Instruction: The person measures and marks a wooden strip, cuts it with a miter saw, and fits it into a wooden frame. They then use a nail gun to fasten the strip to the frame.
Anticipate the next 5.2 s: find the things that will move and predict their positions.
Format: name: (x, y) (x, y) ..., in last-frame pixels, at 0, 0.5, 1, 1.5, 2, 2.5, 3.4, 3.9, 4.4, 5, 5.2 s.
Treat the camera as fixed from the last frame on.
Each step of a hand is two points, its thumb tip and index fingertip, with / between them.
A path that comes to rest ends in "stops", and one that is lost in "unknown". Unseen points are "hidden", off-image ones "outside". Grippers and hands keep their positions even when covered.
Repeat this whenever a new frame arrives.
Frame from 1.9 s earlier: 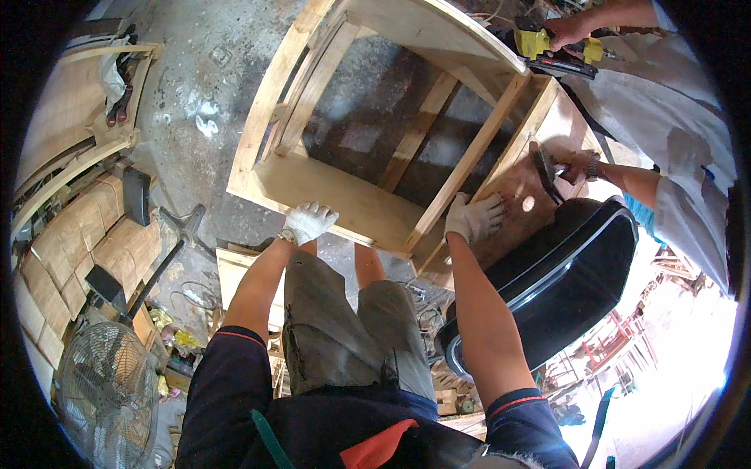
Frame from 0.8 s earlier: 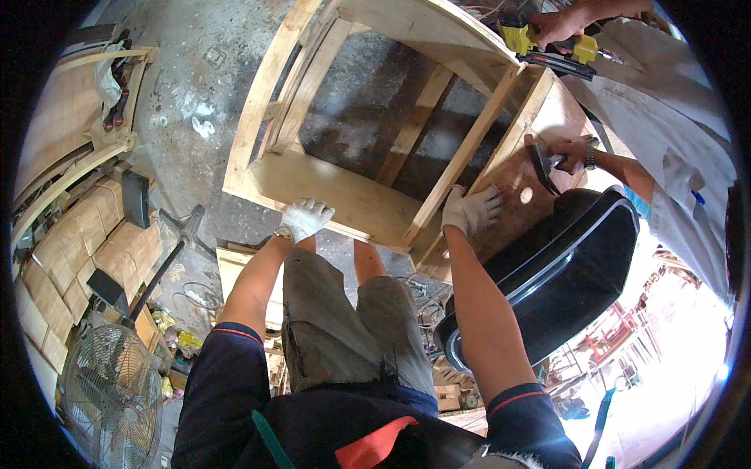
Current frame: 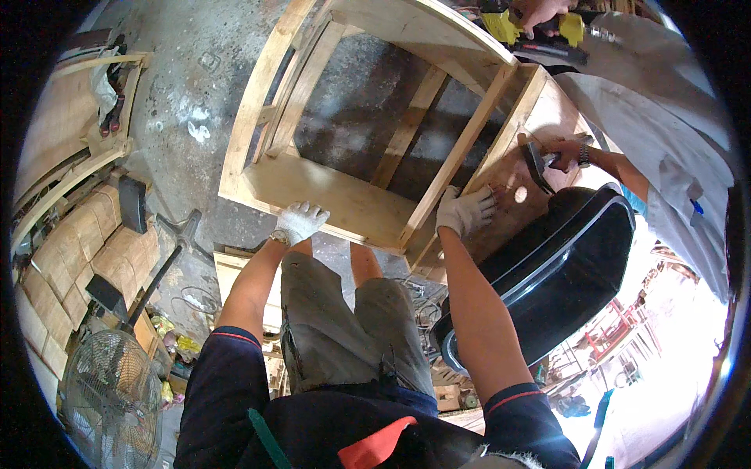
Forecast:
yellow pneumatic nail gun: (532, 34) (532, 34) (532, 34) (532, 34) (408, 167) (398, 253) (438, 227) (435, 223) (417, 220) (394, 192) (377, 184)
left hand: (315, 222)/(321, 214) (319, 219)/(323, 212) (327, 216)/(330, 211) (326, 216)/(332, 207) (330, 213)/(335, 205) (334, 213)/(336, 206) (332, 215)/(336, 205) (332, 214)/(338, 204) (331, 214)/(339, 204) (336, 219)/(338, 208) (338, 225)/(338, 206)
right hand: (456, 189)/(489, 188) (459, 188)/(491, 189) (482, 177)/(511, 130) (430, 219)/(386, 189) (415, 159)/(412, 147) (394, 241)/(389, 222) (429, 219)/(430, 226) (425, 212)/(426, 219) (407, 208)/(412, 217) (384, 180)/(385, 185) (363, 170)/(362, 174)

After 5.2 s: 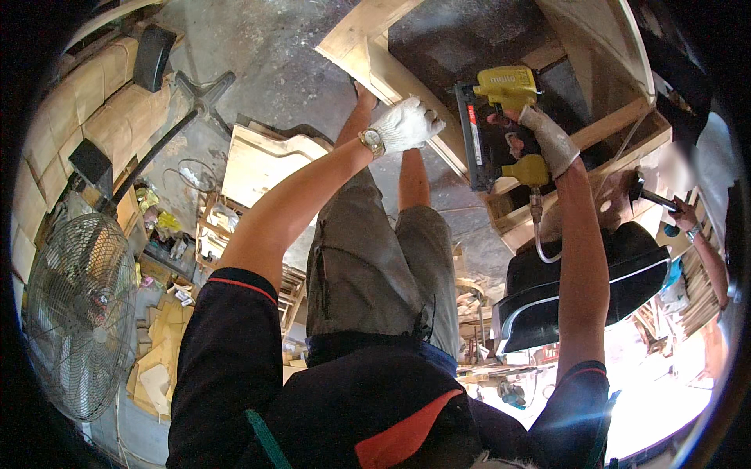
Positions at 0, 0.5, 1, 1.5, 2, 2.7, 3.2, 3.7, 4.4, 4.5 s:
yellow pneumatic nail gun: (502, 127) (444, 95) (449, 92) (511, 153) (501, 166) (470, 162) (445, 177) (479, 216) (515, 160) (510, 162)
dark metal hammer: (655, 198) (655, 198) (655, 198) (655, 198) (655, 198) (655, 198) (616, 170) (532, 128) (409, 202) (415, 202)
left hand: (422, 142)/(432, 123) (426, 126)/(438, 124) (435, 135)/(433, 122) (432, 143)/(433, 117) (416, 145)/(423, 123) (583, 138)/(608, 136) (653, 204)/(656, 207) (542, 159)/(540, 144) (440, 196)/(426, 197) (444, 194)/(431, 195)
right hand: (510, 109)/(497, 110) (443, 79)/(439, 84) (449, 73)/(444, 78) (513, 141)/(506, 141) (499, 157)/(493, 160) (474, 154)/(477, 147) (439, 195)/(468, 180) (478, 216)/(492, 206) (521, 142)/(513, 144) (514, 147)/(508, 151)

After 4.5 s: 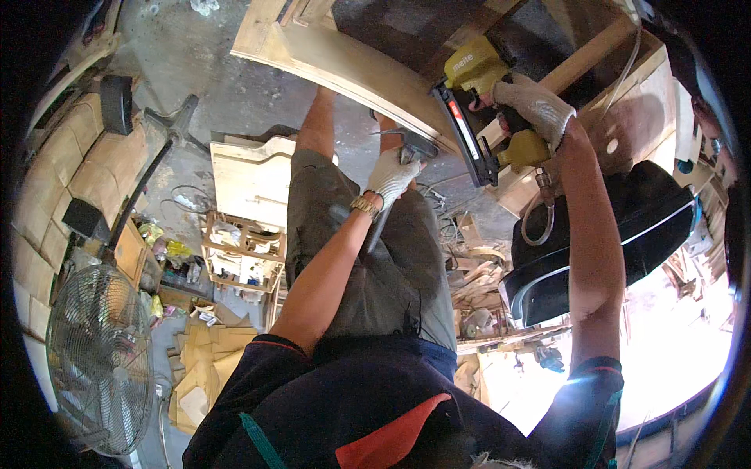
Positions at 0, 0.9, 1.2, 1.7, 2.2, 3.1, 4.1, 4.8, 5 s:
yellow pneumatic nail gun: (486, 111) (486, 120) (486, 121) (484, 119) (458, 92) (417, 60) (437, 219) (349, 158) (356, 146)
dark metal hammer: (395, 178) (402, 178) (401, 178) (403, 178) (380, 164) (364, 143) (261, 20) (430, 24) (433, 36)
left hand: (425, 163)/(412, 167) (422, 169)/(415, 175) (422, 167)/(414, 177) (422, 167)/(415, 174) (397, 149)/(393, 156) (375, 129)/(364, 129) (309, 28)/(288, 31) (409, 50)/(419, 37) (411, 59)/(425, 45)
right hand: (486, 93)/(482, 100) (480, 106)/(478, 115) (482, 107)/(479, 115) (479, 108)/(479, 116) (452, 78)/(448, 80) (412, 41)/(416, 49) (463, 235)/(461, 205) (361, 174)/(358, 157) (366, 163)/(363, 148)

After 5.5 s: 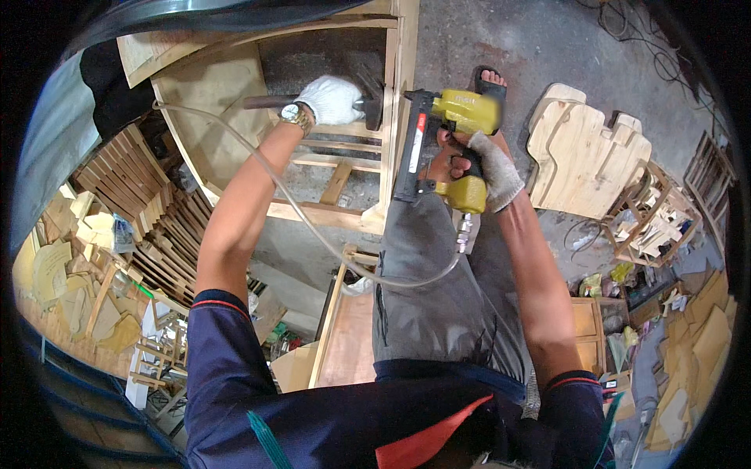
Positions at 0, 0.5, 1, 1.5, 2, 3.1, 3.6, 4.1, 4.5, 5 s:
yellow pneumatic nail gun: (447, 144) (458, 104) (453, 106) (449, 184) (440, 166) (430, 213) (435, 225) (428, 229) (489, 222) (571, 171)
dark metal hammer: (331, 103) (324, 64) (326, 67) (330, 143) (329, 110) (338, 160) (338, 169) (342, 175) (319, 209) (383, 255)
left hand: (361, 114)/(340, 105) (350, 76)/(332, 68) (356, 77)/(339, 69) (356, 154)/(344, 143) (357, 122)/(342, 112) (360, 175)/(349, 165) (360, 184)/(349, 175) (361, 186)/(352, 178) (339, 208)/(332, 206) (391, 256)/(387, 251)
right hand: (465, 131)/(455, 127) (485, 88)/(467, 87) (477, 89)/(462, 88) (465, 173)/(456, 170) (461, 152)/(448, 149) (448, 198)/(436, 204) (451, 212)/(439, 210) (442, 214)/(432, 215) (503, 204)/(499, 204) (628, 153)/(625, 143)

